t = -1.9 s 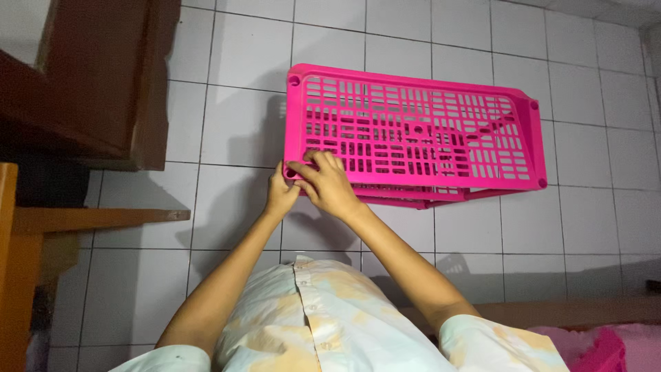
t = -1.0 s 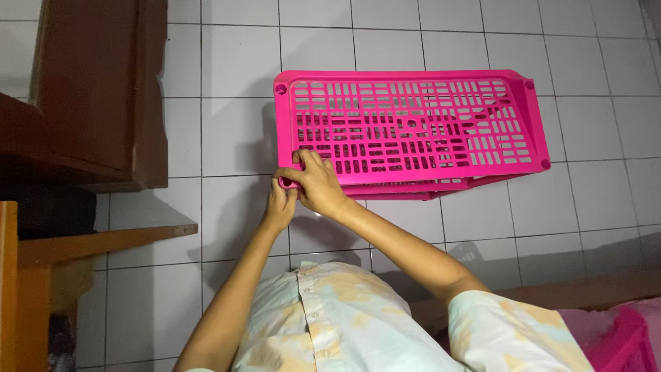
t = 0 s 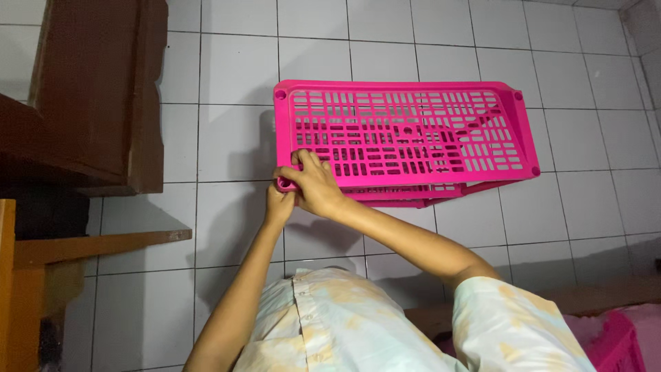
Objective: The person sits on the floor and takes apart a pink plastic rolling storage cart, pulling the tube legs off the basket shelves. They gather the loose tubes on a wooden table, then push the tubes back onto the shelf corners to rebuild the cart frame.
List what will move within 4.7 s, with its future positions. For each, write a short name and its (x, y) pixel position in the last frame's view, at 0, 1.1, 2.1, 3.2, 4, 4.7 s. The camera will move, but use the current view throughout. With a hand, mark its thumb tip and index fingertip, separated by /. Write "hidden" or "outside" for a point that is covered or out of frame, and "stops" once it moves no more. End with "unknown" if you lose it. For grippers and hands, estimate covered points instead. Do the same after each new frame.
pink slotted shelf tray: (407, 132) (390, 146) (405, 153) (384, 151) (343, 126) (291, 119)
pink plastic rack frame: (378, 172) (379, 179) (380, 177) (365, 172) (334, 161) (298, 162)
left hand: (295, 183)/(297, 179) (280, 209)/(249, 177) (275, 150)/(273, 137) (260, 142)/(261, 130) (273, 117)/(245, 98) (375, 195)/(393, 166)
right hand: (295, 195)/(276, 174) (262, 151)/(260, 120) (264, 151)/(273, 121) (403, 134)/(410, 105) (471, 148)/(475, 135) (429, 154)/(424, 142)

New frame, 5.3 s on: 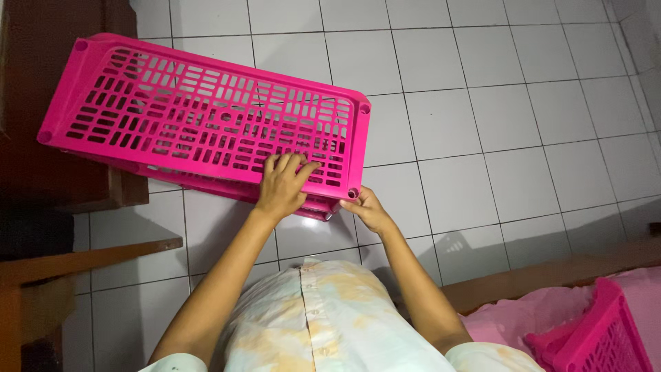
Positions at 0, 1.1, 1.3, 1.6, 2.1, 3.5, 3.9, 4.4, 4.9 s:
pink slotted shelf tray: (219, 117) (212, 111) (213, 109) (213, 104) (221, 101) outside outside outside outside
pink plastic rack frame: (227, 165) (221, 161) (222, 158) (221, 156) (239, 143) stops
left hand: (300, 186)/(316, 164) (300, 184)/(306, 166) (301, 184)/(307, 166) (301, 171)/(307, 164) (307, 171)/(314, 160) (451, 227)/(478, 202) (454, 241)/(481, 227) (448, 233)/(469, 220) (410, 175)/(422, 162)
right hand: (345, 204)/(341, 191) (353, 124)/(373, 100) (353, 125)/(355, 113) (369, 113)/(361, 103) (365, 117)/(357, 99) (528, 301)/(563, 294) (563, 347)/(582, 351) (596, 362)/(595, 343) (437, 208)/(469, 186)

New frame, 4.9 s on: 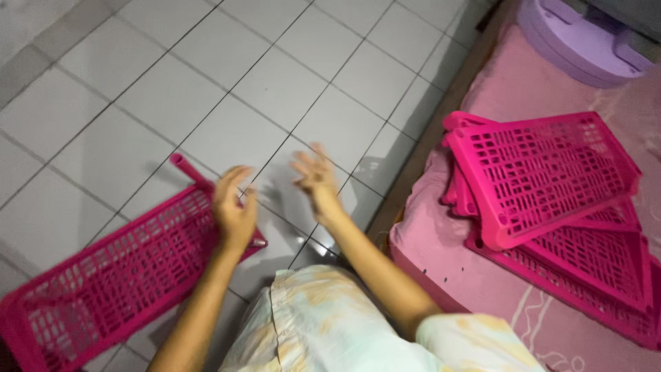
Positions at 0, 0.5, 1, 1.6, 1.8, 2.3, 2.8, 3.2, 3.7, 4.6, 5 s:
pink plastic rack frame: (119, 281) (119, 281) (136, 280) (141, 285) (137, 282) (104, 285) (94, 288) (103, 291) (114, 290) (111, 289) (108, 290)
pink plastic tube: (221, 234) (223, 232) (230, 236) (231, 238) (234, 237) (210, 260) (183, 318) (186, 332) (188, 331) (186, 337) (183, 336)
left hand: (249, 189)/(247, 171) (221, 267)/(207, 248) (235, 285)/(220, 263) (241, 291)/(227, 266) (242, 294)/(223, 266) (209, 299)/(192, 277) (189, 306)/(163, 331) (190, 318)/(196, 319) (185, 325)/(192, 317) (194, 328)/(208, 306) (186, 321)/(193, 318)
right hand: (302, 186)/(312, 145) (222, 247)/(207, 228) (243, 249)/(240, 241) (233, 249)/(238, 248) (233, 249)/(243, 246) (209, 266)/(212, 264) (189, 326)/(190, 324) (193, 344)/(199, 337) stops

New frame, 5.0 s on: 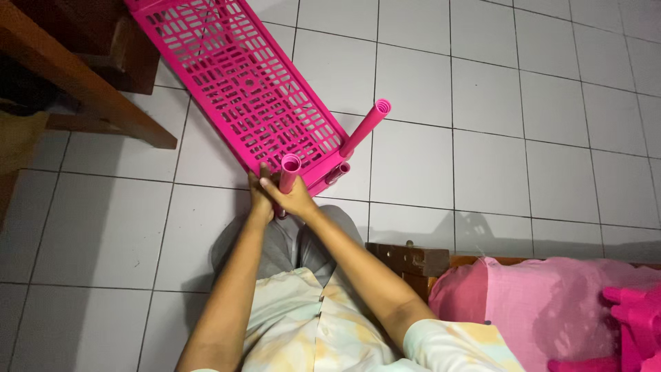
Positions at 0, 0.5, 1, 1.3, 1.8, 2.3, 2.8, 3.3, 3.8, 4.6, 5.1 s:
pink plastic rack frame: (246, 86) (244, 84) (238, 86) (240, 99) (238, 96) (240, 94) (239, 93) (238, 93) (238, 96) (240, 125) (240, 125)
pink plastic tube: (288, 175) (283, 149) (264, 127) (254, 137) (258, 142) (256, 139) (255, 139) (253, 140) (254, 141) (251, 133) (224, 140)
pink plastic tube: (365, 128) (365, 128) (365, 128) (365, 128) (367, 139) (371, 138) (367, 134) (367, 138) (373, 137) (270, 123) (243, 139)
left hand: (262, 165)/(262, 168) (257, 158)/(261, 154) (274, 175)/(280, 162) (280, 173)/(270, 170) (281, 176)/(271, 174) (280, 175)/(270, 173) (279, 175)/(270, 173) (277, 174)/(269, 172) (278, 175)/(270, 173) (275, 162)/(281, 159) (244, 193)/(225, 160)
right hand: (264, 183)/(269, 190) (264, 160)/(270, 163) (271, 160)/(277, 144) (331, 135)/(386, 131) (336, 148)/(342, 158) (340, 135)/(346, 156) (343, 129)/(342, 151) (340, 144)/(341, 144) (342, 138)/(346, 155) (292, 156)/(283, 138) (220, 171)/(214, 152)

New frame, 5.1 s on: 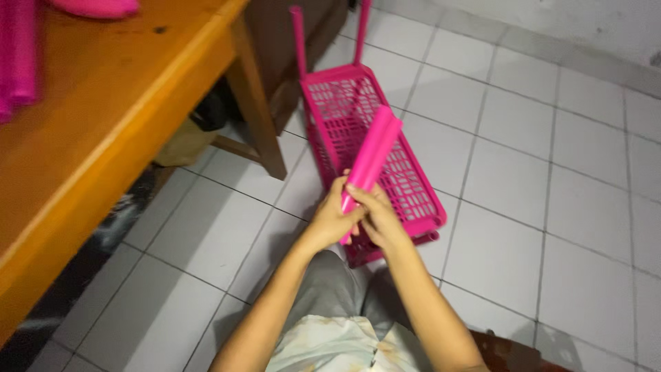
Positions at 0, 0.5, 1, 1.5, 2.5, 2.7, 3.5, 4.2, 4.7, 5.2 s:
pink plastic rack frame: (372, 155) (372, 155) (372, 155) (372, 155) (372, 155) (372, 155) (372, 155) (368, 137) (384, 138) (420, 165)
pink plastic tube: (364, 165) (266, 149) outside outside outside outside outside hidden hidden hidden
pink plastic tube: (376, 168) (289, 163) (82, 22) outside outside outside outside hidden hidden hidden
left hand: (362, 209)/(353, 183) (216, 167)/(278, 164) outside outside outside outside (144, 186)/(101, 149) (324, 213)/(325, 192) (326, 207)/(321, 178) (337, 173)/(300, 150)
right hand: (350, 188)/(345, 176) (345, 92)/(306, 91) outside outside outside outside (279, 163)/(282, 122) (354, 209)/(354, 171) (409, 203)/(396, 171) (452, 229)/(449, 209)

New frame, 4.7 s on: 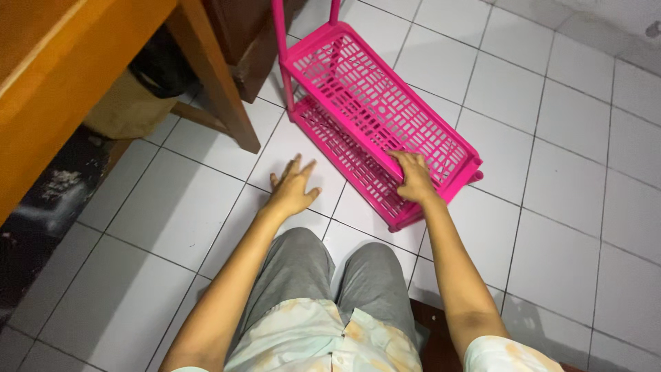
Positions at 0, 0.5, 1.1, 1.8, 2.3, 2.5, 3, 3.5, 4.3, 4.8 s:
pink plastic rack frame: (380, 119) (416, 146) (425, 159) (461, 164) (461, 164) (456, 165) (456, 170) (454, 167) (465, 164) (459, 169)
pink plastic tube: (280, 26) (280, 26) (330, 107) (411, 164) (423, 163) (410, 166) (402, 164) (413, 153) (331, 94) (367, 80)
pink plastic tube: (335, 11) (335, 11) (335, 11) (335, 11) (335, 11) (335, 11) (335, 11) (335, 11) (335, 11) (400, 65)
left hand: (319, 192)/(313, 161) (330, 155)/(290, 129) (320, 144)/(317, 139) (355, 203)/(356, 195) (352, 211)/(352, 194) (347, 210)/(343, 195) (349, 211)/(349, 195) (345, 210)/(346, 190) (334, 152)/(331, 151) (354, 162)/(354, 159)
right hand: (403, 188)/(391, 154) (443, 214)/(441, 194) (453, 228)/(445, 212) (336, 200)/(353, 202) (337, 195)/(343, 197) (336, 179)/(341, 193) (332, 184)/(340, 191) (336, 179)/(346, 188) (350, 127)/(385, 108) (344, 115)/(348, 131)

